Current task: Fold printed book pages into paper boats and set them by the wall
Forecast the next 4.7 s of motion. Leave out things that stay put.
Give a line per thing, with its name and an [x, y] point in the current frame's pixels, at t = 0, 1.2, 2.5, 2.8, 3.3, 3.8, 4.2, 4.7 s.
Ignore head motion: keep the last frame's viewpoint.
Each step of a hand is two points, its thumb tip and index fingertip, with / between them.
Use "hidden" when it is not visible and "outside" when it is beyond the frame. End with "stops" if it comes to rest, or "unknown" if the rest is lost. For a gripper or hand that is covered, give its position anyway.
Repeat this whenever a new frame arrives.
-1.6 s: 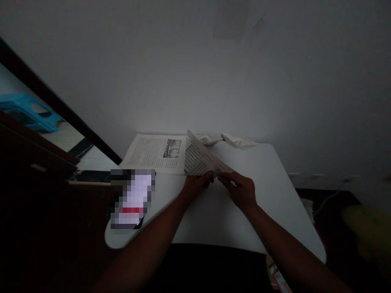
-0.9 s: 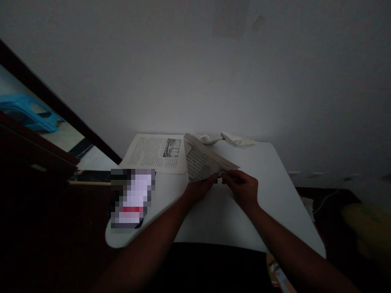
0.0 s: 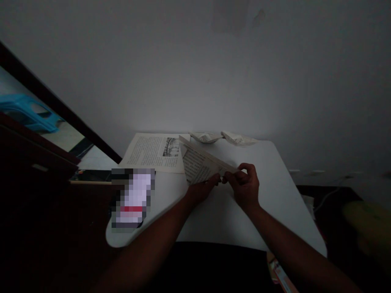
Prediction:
folded printed book page: [202, 164] [200, 164] [220, 162] [224, 156] [223, 157] stops
left hand: [218, 175]/[218, 183] [216, 174]/[217, 180] [205, 164]/[205, 167] [198, 162]/[201, 159] [206, 166]/[203, 173] [205, 163]/[198, 168] [204, 162]/[197, 169] [205, 167]/[205, 162]
right hand: [226, 174]/[238, 170] [225, 173]/[221, 178] [238, 170]/[240, 168] [242, 165]/[243, 167] [243, 165]/[243, 170] [240, 166]/[247, 174] [241, 165]/[253, 174] [240, 166]/[242, 162]

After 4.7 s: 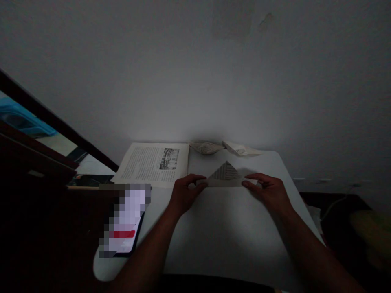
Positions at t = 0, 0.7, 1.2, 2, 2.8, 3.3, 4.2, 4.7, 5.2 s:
folded printed book page: [225, 177] [221, 194] [217, 191] [213, 193] [220, 191] [217, 191] [218, 184] [218, 184] [223, 182]
left hand: [205, 185]/[205, 179] [204, 195]/[210, 194] [211, 201]/[220, 193] [205, 204]/[208, 193] [217, 207]/[217, 186] [211, 204]/[216, 185] [203, 196]/[210, 187] [208, 193]/[211, 189] [210, 193]/[213, 192]
right hand: [244, 184]/[246, 179] [234, 198]/[226, 190] [223, 201]/[214, 189] [221, 200]/[215, 189] [221, 203]/[220, 182] [220, 201]/[215, 186] [227, 192]/[222, 182] [228, 191]/[222, 180] [221, 195]/[215, 191]

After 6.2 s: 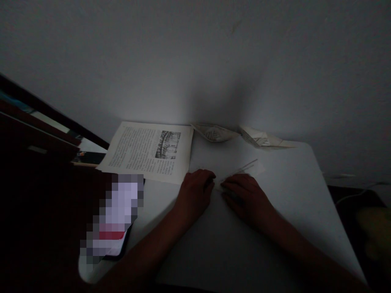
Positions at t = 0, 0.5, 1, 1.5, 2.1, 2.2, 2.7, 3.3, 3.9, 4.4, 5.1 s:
folded printed book page: [233, 179] [236, 176] [237, 176] [238, 176] [233, 178] [232, 178] [240, 180] [262, 168] [261, 171] [258, 173] [245, 172]
left hand: [211, 184]/[214, 179] [217, 190]/[223, 187] [216, 191]/[224, 188] [215, 191]/[224, 189] [221, 195]/[219, 188] [221, 194]/[219, 188] [221, 198]/[222, 196] [222, 191]/[209, 196] [230, 201]/[225, 218] [228, 202]/[230, 218] [229, 199]/[234, 220]
right hand: [226, 195]/[221, 185] [224, 194]/[223, 183] [223, 194]/[223, 183] [230, 192]/[222, 184] [233, 193]/[224, 182] [233, 193]/[224, 185] [231, 195]/[228, 197] [225, 200]/[226, 210] [233, 200]/[241, 222] [235, 200]/[240, 220] [232, 203]/[239, 226]

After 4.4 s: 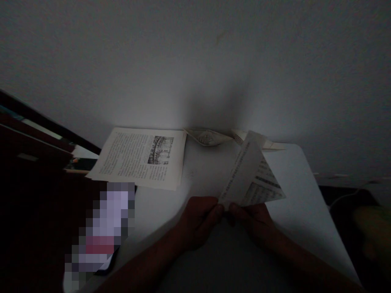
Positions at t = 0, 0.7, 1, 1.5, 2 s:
folded printed book page: [251, 177] [238, 176] [230, 180] [222, 186] [219, 186]
left hand: [221, 208]/[224, 224] [222, 204]/[228, 226] [222, 206]/[230, 228] [220, 201]/[222, 222] [219, 200]/[218, 216]
right hand: [228, 206]/[234, 226] [225, 208]/[233, 232] [225, 208]/[231, 230] [223, 212]/[228, 232] [224, 203]/[226, 224]

